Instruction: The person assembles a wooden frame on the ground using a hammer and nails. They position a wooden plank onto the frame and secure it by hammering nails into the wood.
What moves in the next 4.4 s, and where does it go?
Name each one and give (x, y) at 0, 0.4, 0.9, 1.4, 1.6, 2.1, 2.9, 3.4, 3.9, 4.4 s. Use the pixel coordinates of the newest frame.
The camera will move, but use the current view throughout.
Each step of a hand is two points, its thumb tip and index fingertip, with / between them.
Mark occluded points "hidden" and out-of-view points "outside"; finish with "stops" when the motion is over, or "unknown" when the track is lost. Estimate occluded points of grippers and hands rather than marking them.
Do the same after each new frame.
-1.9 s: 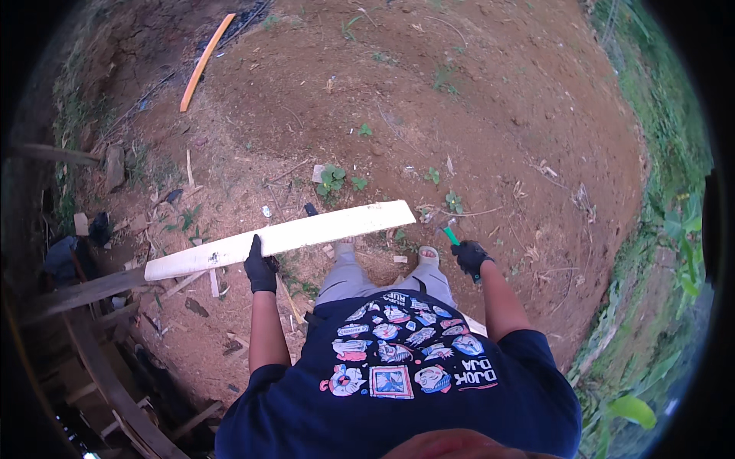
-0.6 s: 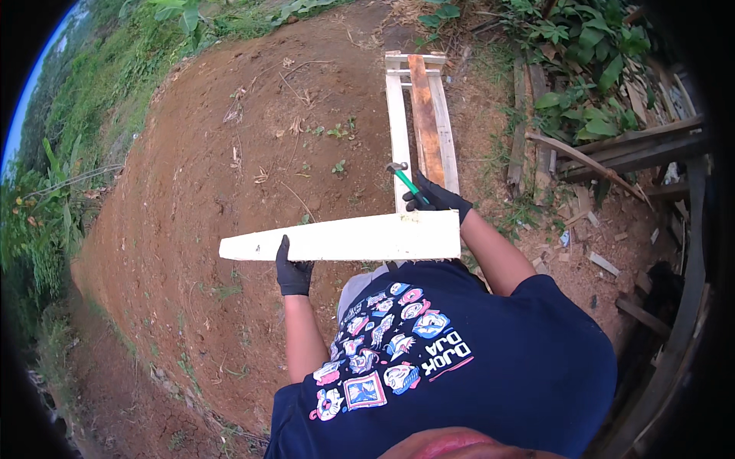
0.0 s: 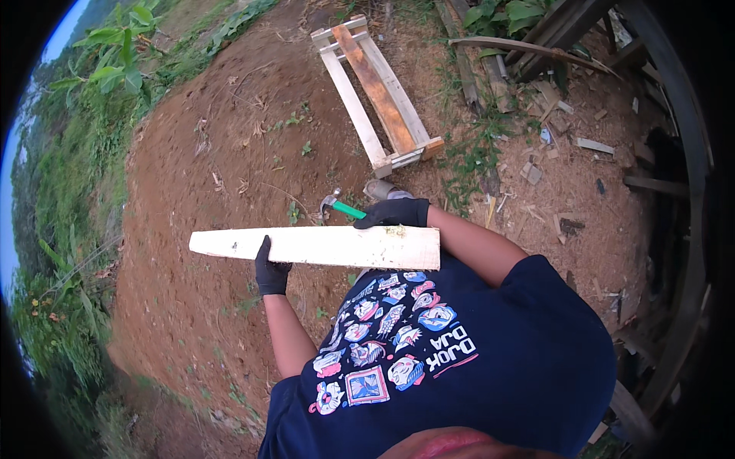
pale wooden plank: (316, 246) (363, 218) (428, 69) (389, 28) (387, 29) (391, 24) (399, 30) (399, 52) (397, 76) (397, 73)
green-handled claw hammer: (349, 210) (388, 189) (455, 84) (417, 46) (417, 47) (421, 47) (428, 53) (426, 81) (422, 102) (425, 104)
left hand: (266, 237)/(274, 233) (315, 205)/(333, 206) (355, 228)/(358, 237) (374, 261)/(380, 274) (378, 269)/(385, 282) (383, 264)/(391, 278) (388, 269)/(393, 283) (389, 270)/(397, 288) (400, 295)/(407, 310) (399, 306)/(399, 310)
right hand: (356, 226)/(360, 234) (407, 219)/(393, 209) (451, 99)/(444, 101) (414, 57)/(412, 59) (414, 58)/(413, 60) (418, 59)/(417, 61) (424, 66)/(424, 66) (423, 89)/(424, 95) (420, 114)/(423, 116) (420, 116)/(424, 117)

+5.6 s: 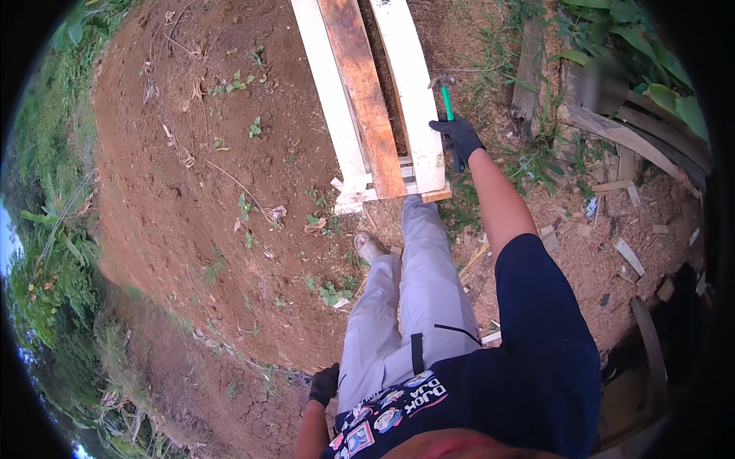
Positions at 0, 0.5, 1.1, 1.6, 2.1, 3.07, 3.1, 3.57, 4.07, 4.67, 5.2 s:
pale wooden plank: (412, 80) (405, 66) stops
green-handled claw hammer: (448, 104) (471, 133) (491, 273) (497, 289) (496, 291) (495, 293) (498, 299) (488, 312) (505, 302) (502, 272) (507, 283)
left hand: (339, 375)/(337, 372) (328, 369)/(326, 367) (316, 330)/(318, 332) (301, 305)/(303, 305) (286, 293)/(292, 299) (320, 278)/(317, 270) (319, 275)/(317, 269) (332, 256)/(327, 259) (325, 278)/(323, 278) (315, 299)/(314, 287) (317, 287)/(316, 283)
right hand: (433, 126)/(437, 125) (452, 142)/(455, 149) (484, 281)/(490, 287) (490, 303)/(491, 306) (468, 345)/(470, 347) (485, 301)/(487, 303) (485, 303)/(487, 304) (479, 314)/(478, 320) (497, 307)/(497, 311) (493, 276)/(495, 283) (501, 288)/(502, 291)

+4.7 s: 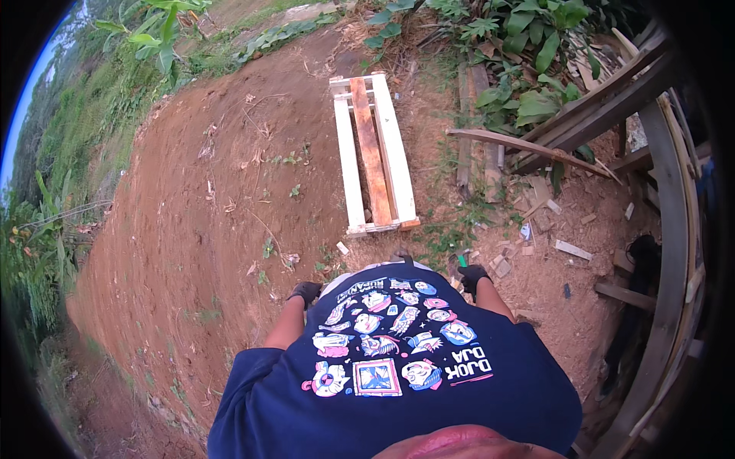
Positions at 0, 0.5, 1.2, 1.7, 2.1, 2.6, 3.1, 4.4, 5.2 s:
green-handled claw hammer: (463, 262) (472, 283) hidden hidden (530, 224) (522, 215) (484, 332) (454, 385) (457, 349)
left hand: (322, 295)/(321, 290) (332, 266)/(329, 270) (336, 254)/(333, 265) (331, 269)/(331, 274) (317, 287)/(321, 293) (303, 298)/(311, 303) (231, 251)/(238, 255) (292, 222)/(289, 230) (313, 270)/(312, 280)
right hand: (457, 266)/(460, 273) (468, 288)/(470, 291) (462, 295)/(462, 301) (499, 279)/(501, 286) (522, 235)/(527, 243) (516, 226)/(526, 224) (472, 327)/(472, 332) (419, 383)/(429, 383) (445, 355)/(448, 360)

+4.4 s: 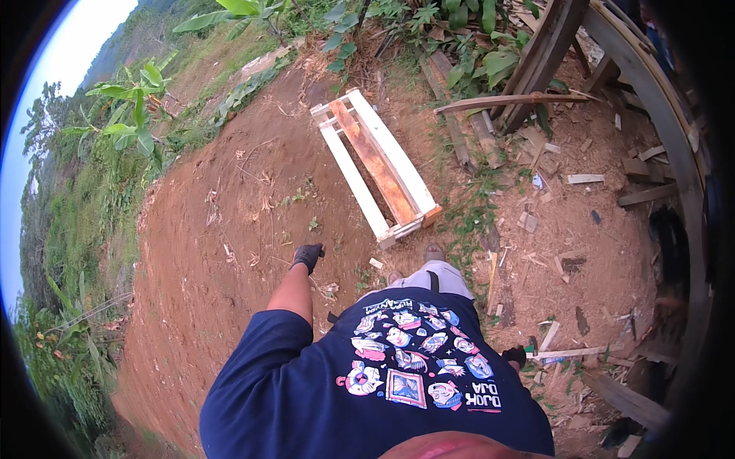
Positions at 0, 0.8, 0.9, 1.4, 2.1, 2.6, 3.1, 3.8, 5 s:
pale wooden plank: (392, 149) (392, 149) (392, 149) (392, 149) (392, 149) (392, 149) (392, 149) (387, 167) (388, 170)
green-handled claw hammer: (529, 349) (520, 310) (518, 298) (473, 223) (448, 198) (427, 206) (418, 195) (419, 195) (414, 198)
slatted wooden frame: (372, 165) (372, 165) (372, 165) (372, 165) (387, 178) (372, 177) (367, 179) (371, 187) (371, 187)
left hand: (323, 246)/(322, 255) (357, 287)/(358, 298) (361, 292)/(363, 302) (380, 286)/(369, 295) (387, 242)/(374, 238) (362, 245)/(353, 241) (359, 245)/(346, 242) (401, 207)/(389, 207) (400, 206)/(389, 207)
right hand: (496, 360)/(504, 357) (511, 320)/(516, 324) (510, 309)/(514, 312) (464, 229)/(470, 234) (444, 202)/(444, 204) (421, 219)/(421, 221) (412, 201)/(414, 207) (411, 205)/(413, 205) (410, 209)/(413, 207)

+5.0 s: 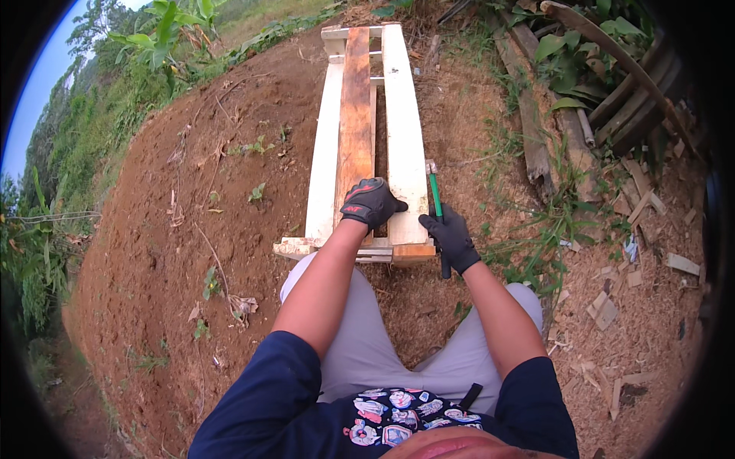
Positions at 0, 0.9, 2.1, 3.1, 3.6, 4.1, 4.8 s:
green-handled claw hammer: (436, 199) (442, 197) (495, 210) (450, 268) (455, 260) (450, 266) (461, 284)
left hand: (403, 204)/(382, 200) (406, 205)/(384, 199) (341, 179)/(385, 194) (404, 280)/(450, 282) (393, 280)/(441, 285) (392, 289)/(440, 285) (424, 315)/(425, 294)
right hand: (422, 218)/(429, 216) (427, 215)/(431, 216) (473, 224)/(476, 227) (430, 306)/(437, 286) (426, 301)/(440, 281) (421, 307)/(434, 288) (453, 301)/(447, 283)

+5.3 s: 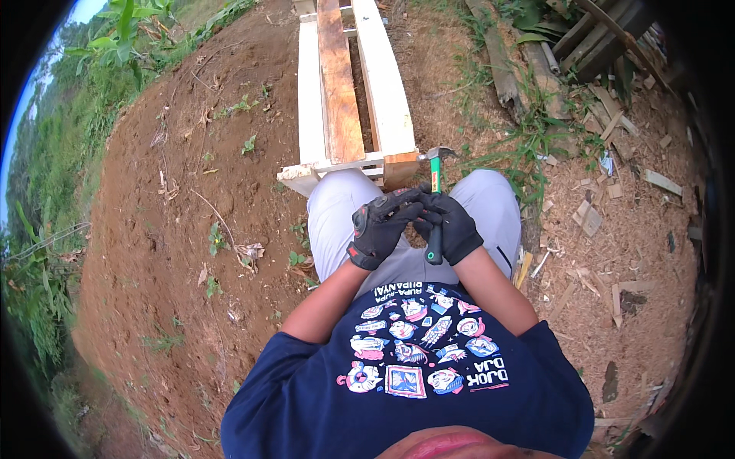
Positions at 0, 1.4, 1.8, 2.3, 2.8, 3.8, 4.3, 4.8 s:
green-handled claw hammer: (436, 184) (431, 125) (431, 125) (449, 123) (427, 161) (418, 165) (418, 165) (426, 163)
left hand: (415, 210)/(419, 196) (367, 179)/(363, 176) (368, 177)/(365, 176) (372, 160)/(370, 158) (393, 136)/(388, 135) (392, 141)/(388, 139) stops
right hand: (433, 199)/(419, 189) (408, 138)/(421, 140) (409, 139)/(421, 141) (426, 138)/(437, 145) (426, 174)/(421, 179) (419, 178)/(420, 191) (421, 180)/(420, 190) (435, 185)/(434, 181)

